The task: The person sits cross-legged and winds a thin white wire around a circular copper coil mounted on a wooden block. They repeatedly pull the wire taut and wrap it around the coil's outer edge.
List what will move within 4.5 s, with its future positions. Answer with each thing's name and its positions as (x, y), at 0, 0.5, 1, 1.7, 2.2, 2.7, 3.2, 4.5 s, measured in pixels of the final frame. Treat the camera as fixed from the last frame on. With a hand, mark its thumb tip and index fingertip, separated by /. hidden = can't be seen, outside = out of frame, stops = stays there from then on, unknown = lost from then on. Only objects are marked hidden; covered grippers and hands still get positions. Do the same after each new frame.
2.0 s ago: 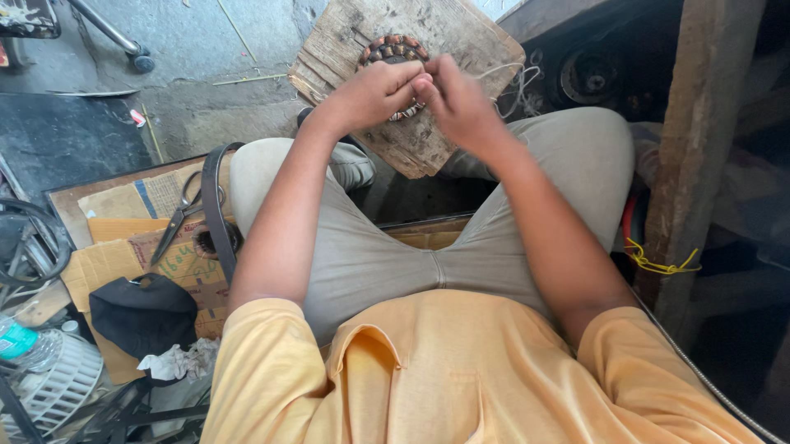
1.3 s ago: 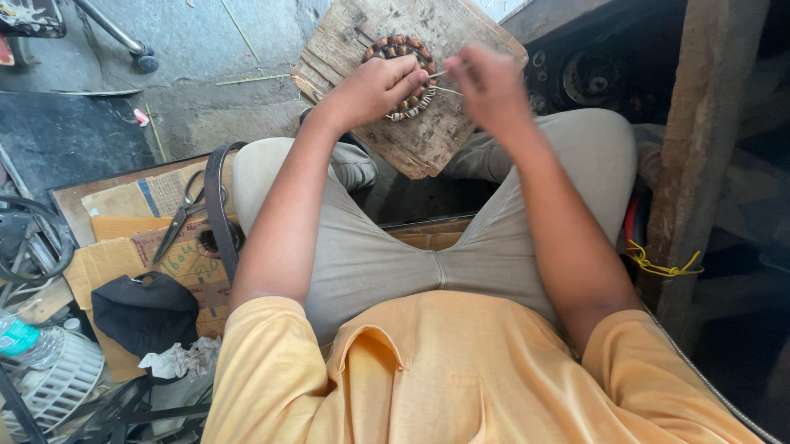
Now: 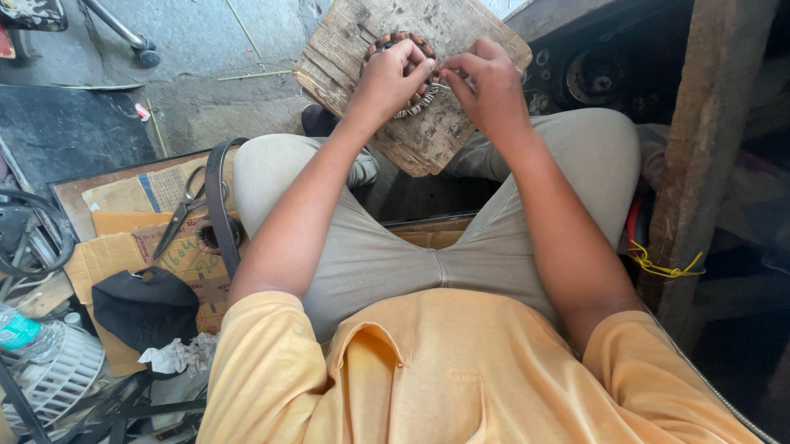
thin white wire: (441, 85) (450, 88) (447, 88) (440, 98) (436, 98) (435, 96) (436, 97) (381, 90)
left hand: (429, 62)/(421, 70) (429, 62)/(424, 68) (433, 124)/(424, 30) (423, 119)/(424, 38) (418, 88)/(422, 80) (417, 89)/(425, 82) (418, 87)/(425, 81) outside/(271, 7)
right hand: (444, 74)/(448, 69) (463, 74)/(467, 68) (465, 87)/(465, 80) (457, 99)/(458, 90) (451, 98)/(453, 89) (448, 95)/(449, 85) (448, 95)/(451, 85) (446, 98)/(451, 93)

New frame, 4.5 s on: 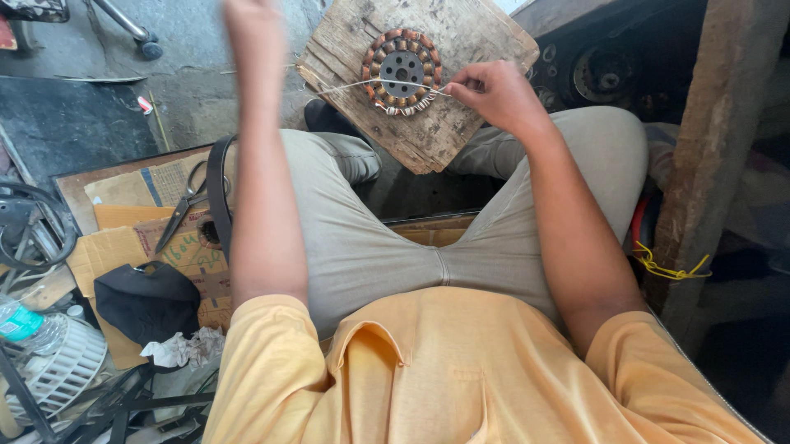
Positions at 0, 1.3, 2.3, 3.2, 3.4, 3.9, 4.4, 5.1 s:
thin white wire: (383, 81) (434, 87) (436, 86) (397, 72) (436, 93) (421, 75) (344, 40) (341, 41)
left hand: outside (406, 80)/(403, 66) (405, 81)/(403, 61) unknown
right hand: (449, 90)/(454, 86) (461, 61)/(448, 80) (473, 48)/(457, 71) (475, 49)/(458, 68) (477, 46)/(457, 56) (486, 42)/(474, 44) (437, 90)/(441, 80) (440, 77)/(440, 73)

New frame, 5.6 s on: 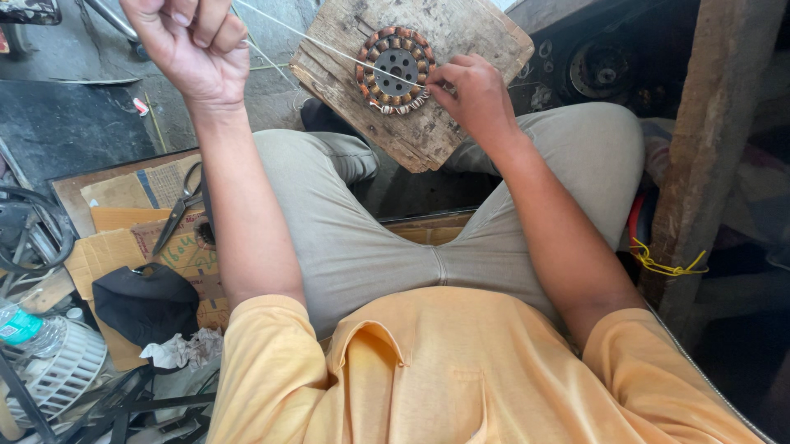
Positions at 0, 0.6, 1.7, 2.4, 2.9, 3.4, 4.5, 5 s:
thin white wire: (333, 49) (343, 44) (469, 34) (482, 42) (495, 39) (496, 41) (483, 40) (479, 64)
left hand: outside/(175, 23) outside/(161, 16) outside/(335, 3) (403, 40)/(403, 40) (401, 47)/(397, 43) (409, 58)/(405, 51) (421, 61)/(416, 59) (418, 57)/(414, 55)
right hand: (430, 88)/(433, 81) (434, 85)/(437, 77) (549, 19)/(561, 18) (580, 9)/outside outside/(607, 9) outside/(588, 6) (521, 8)/(520, 28) (526, 22)/(532, 19)

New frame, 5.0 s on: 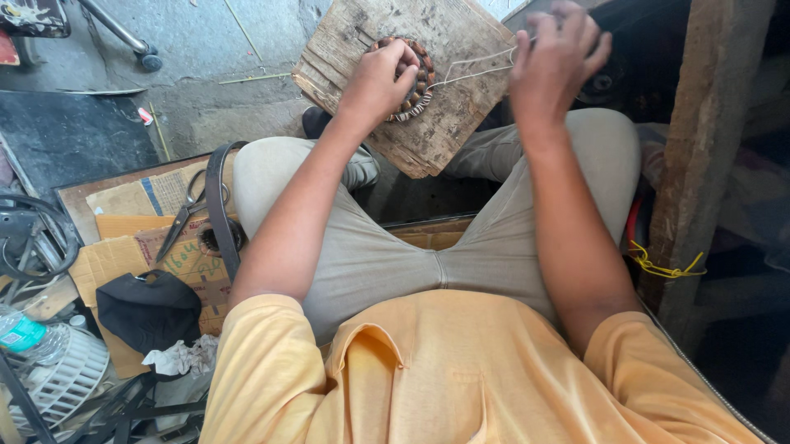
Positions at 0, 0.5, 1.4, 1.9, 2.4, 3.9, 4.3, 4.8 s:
thin white wire: (475, 72) (511, 56) (512, 56) (447, 81) (437, 92) (433, 95) stops
left hand: (416, 66)/(412, 64) (427, 73)/(426, 78) (423, 70)/(413, 58) (427, 88)/(416, 66) (413, 122)/(415, 34) (415, 87)/(415, 80) (415, 86)/(415, 80) (409, 75)/(402, 71)
right hand: (520, 31)/(526, 28) (439, 79)/(441, 74) (436, 83)/(437, 76) (460, 72)/(463, 64) (454, 88)/(454, 78) (447, 101)/(447, 92) (446, 102)/(446, 93) (438, 101)/(440, 91)

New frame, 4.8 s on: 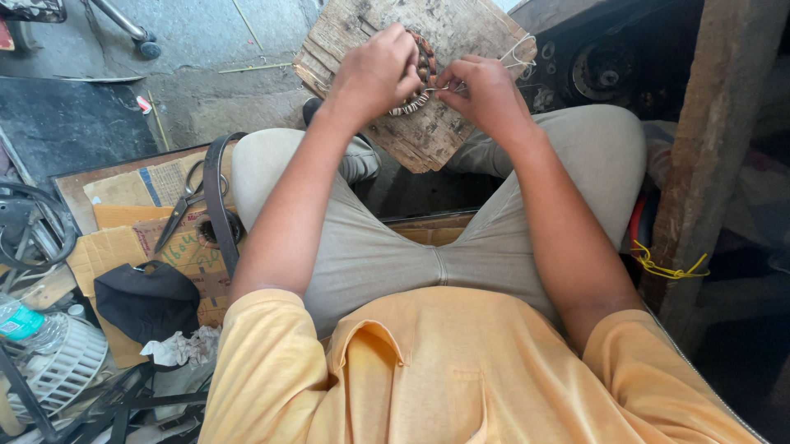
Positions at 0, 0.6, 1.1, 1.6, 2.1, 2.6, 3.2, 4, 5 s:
thin white wire: (433, 89) (388, 90) (408, 72) (392, 70) (428, 86) (374, 68) (425, 85) (420, 80) (417, 76)
left hand: (411, 68)/(404, 63) outside (368, 50)/(372, 50) (324, 4)/outside (405, 74)/(401, 71) outside (401, 81)/(400, 76) (384, 69)/(381, 63) (380, 64)/(371, 63)

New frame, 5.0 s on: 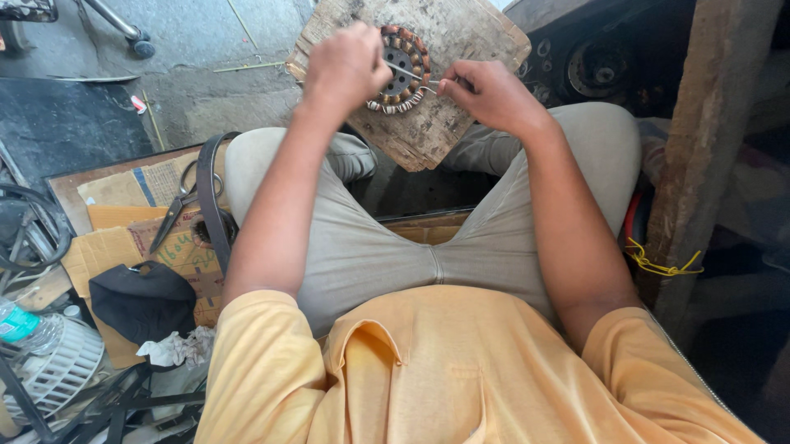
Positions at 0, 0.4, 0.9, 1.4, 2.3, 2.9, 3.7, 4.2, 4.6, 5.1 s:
thin white wire: (413, 75) (374, 53) (415, 82) (384, 71) (368, 88) (451, 42) (442, 85) (431, 62) (521, 62) (516, 68)
left hand: (376, 63)/(367, 62) outside/(289, 33) (395, 83)/(389, 76) (334, 47)/(334, 65) (344, 63)/(334, 85) (371, 25)/(380, 33) (414, 64)/(402, 67) (410, 57)/(402, 69) (419, 64)/(412, 72) (418, 64)/(411, 69)
right hand: (440, 87)/(447, 87) (441, 88)/(448, 88) (442, 95)/(446, 87) (437, 86)/(440, 78) (400, 123)/(401, 104) (476, 74)/outside (465, 59)/(456, 56) (454, 64)/(450, 66) (431, 81)/(432, 60) (444, 69)/(441, 37)

